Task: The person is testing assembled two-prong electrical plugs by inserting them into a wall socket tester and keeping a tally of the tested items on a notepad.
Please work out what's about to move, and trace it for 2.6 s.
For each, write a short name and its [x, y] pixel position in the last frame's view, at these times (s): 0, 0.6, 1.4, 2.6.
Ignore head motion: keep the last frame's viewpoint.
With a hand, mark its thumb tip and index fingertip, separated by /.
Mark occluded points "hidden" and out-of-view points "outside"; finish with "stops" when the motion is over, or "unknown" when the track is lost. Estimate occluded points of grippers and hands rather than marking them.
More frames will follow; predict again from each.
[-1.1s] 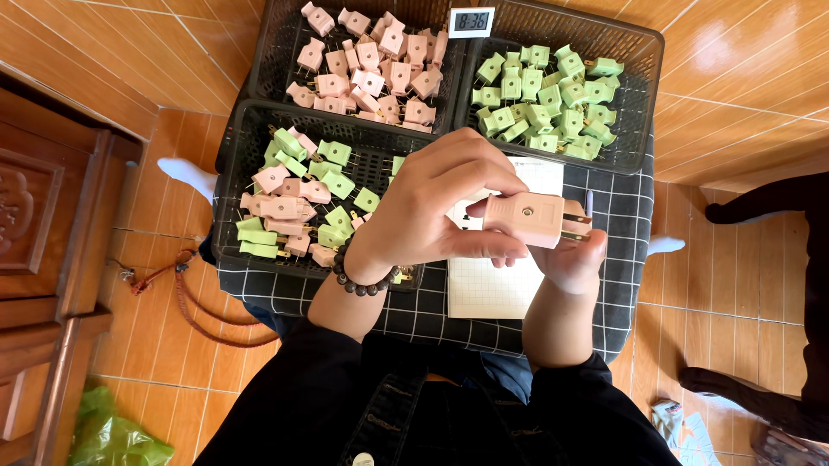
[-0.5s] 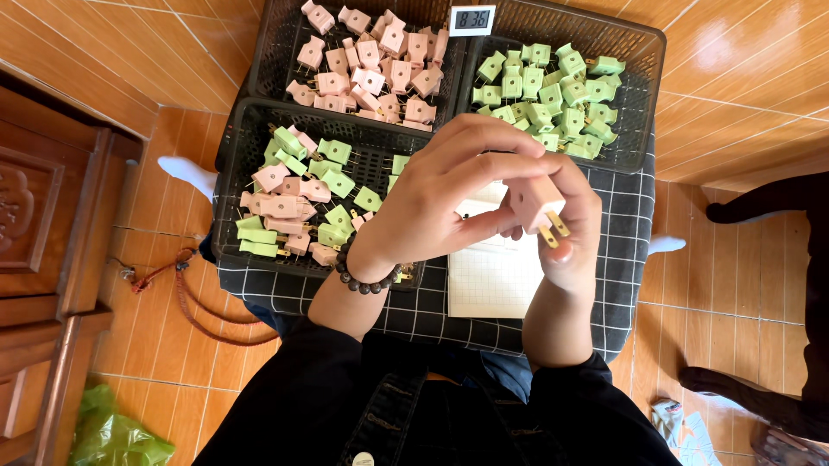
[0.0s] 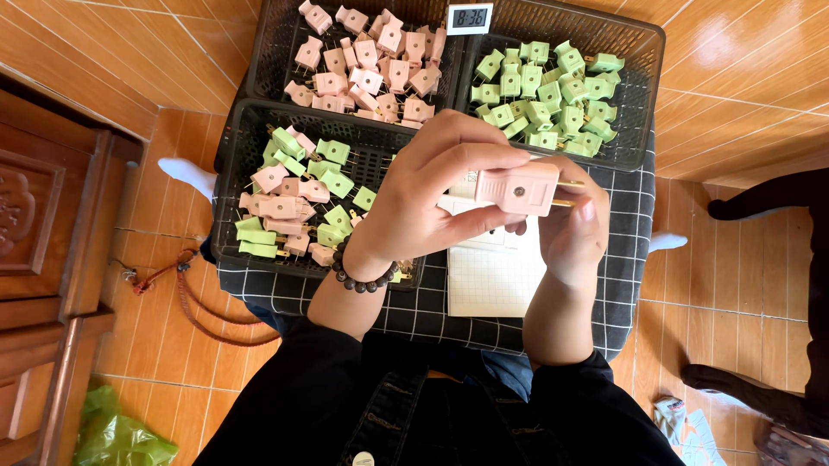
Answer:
pink two-prong plug: [521, 189] [521, 194] [502, 190] hidden
left hand: [519, 213]/[514, 160] [532, 214]/[527, 170] [497, 216]/[500, 176] [468, 219]/[469, 204]
right hand: [577, 201]/[517, 180] [536, 177]/[509, 155] [532, 194]/[530, 187] [471, 249]/[485, 197]

